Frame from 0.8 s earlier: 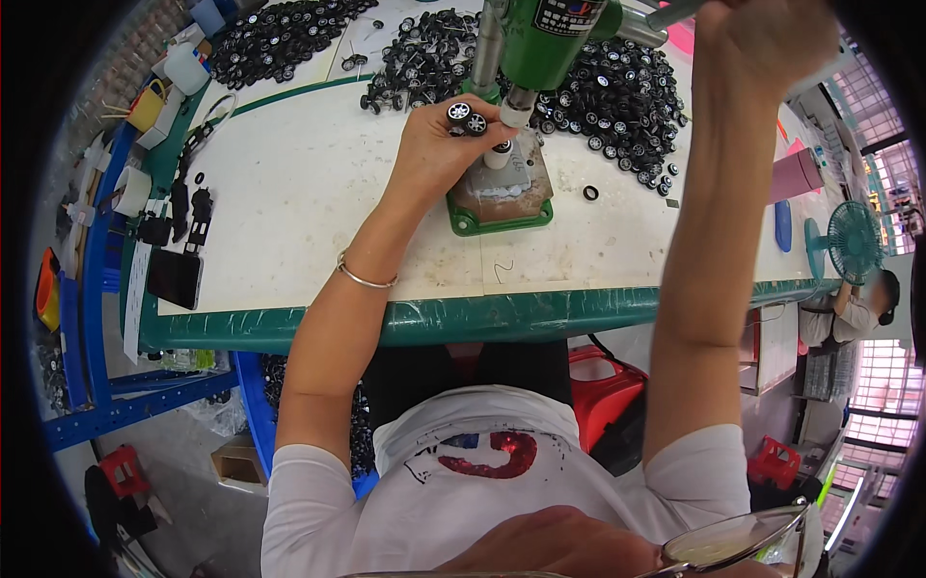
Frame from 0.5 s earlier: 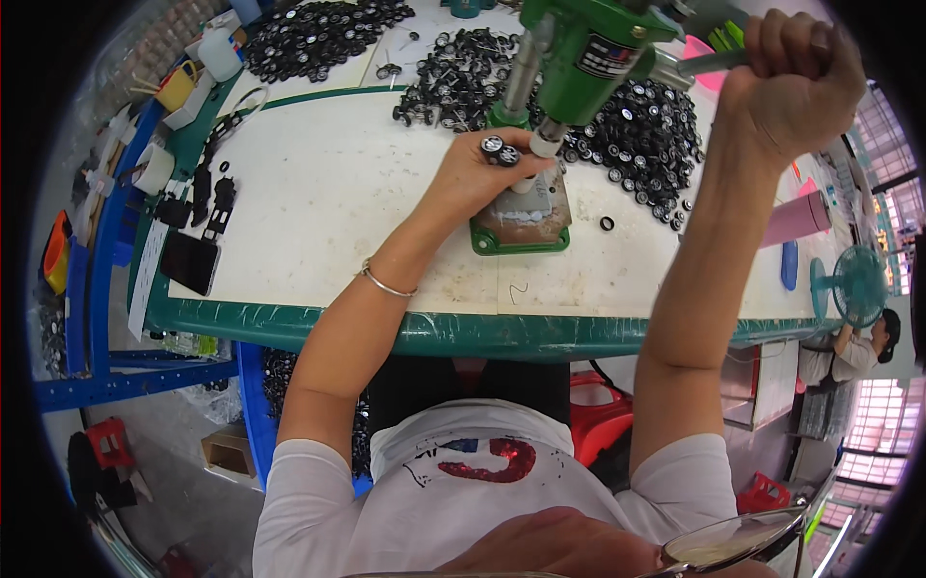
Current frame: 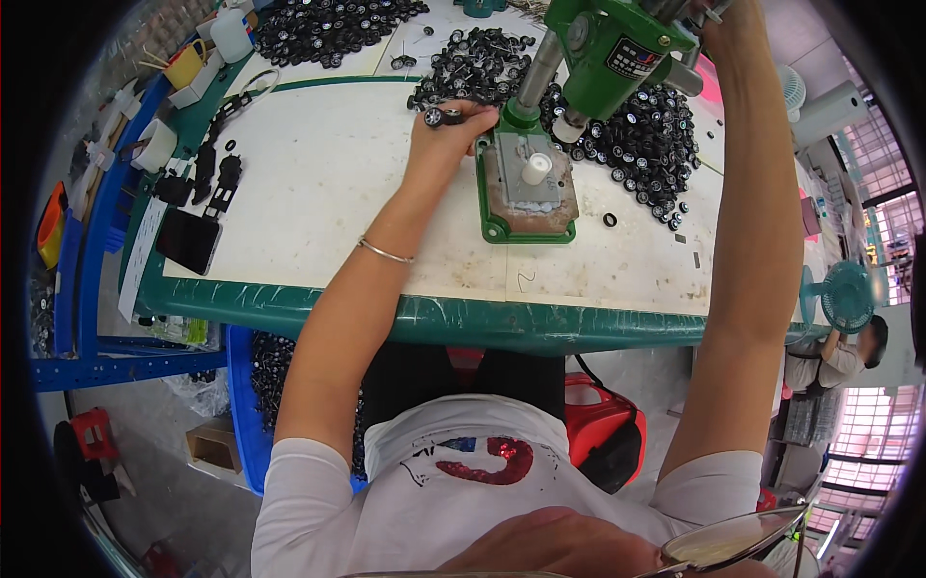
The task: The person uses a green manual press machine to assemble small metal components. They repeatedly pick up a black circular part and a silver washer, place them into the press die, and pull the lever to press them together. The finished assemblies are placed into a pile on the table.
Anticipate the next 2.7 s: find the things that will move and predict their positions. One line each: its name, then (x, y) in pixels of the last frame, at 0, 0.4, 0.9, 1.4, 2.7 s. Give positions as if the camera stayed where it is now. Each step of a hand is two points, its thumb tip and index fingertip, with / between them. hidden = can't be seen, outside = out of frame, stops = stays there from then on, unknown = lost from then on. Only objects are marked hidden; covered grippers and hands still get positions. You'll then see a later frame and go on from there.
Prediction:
bunch of black toy wheels on axles: (443, 117) (463, 131) (459, 129) (461, 119) (505, 136)
left hand: (488, 119)/(488, 120) (469, 137)/(464, 131) (467, 142)/(468, 132) (506, 129)/(501, 130) (551, 153)/(549, 146)
right hand: outside (653, 98)/(640, 101) (575, 170)/(572, 149) (557, 150)/(548, 143) (656, 92)/(640, 84)

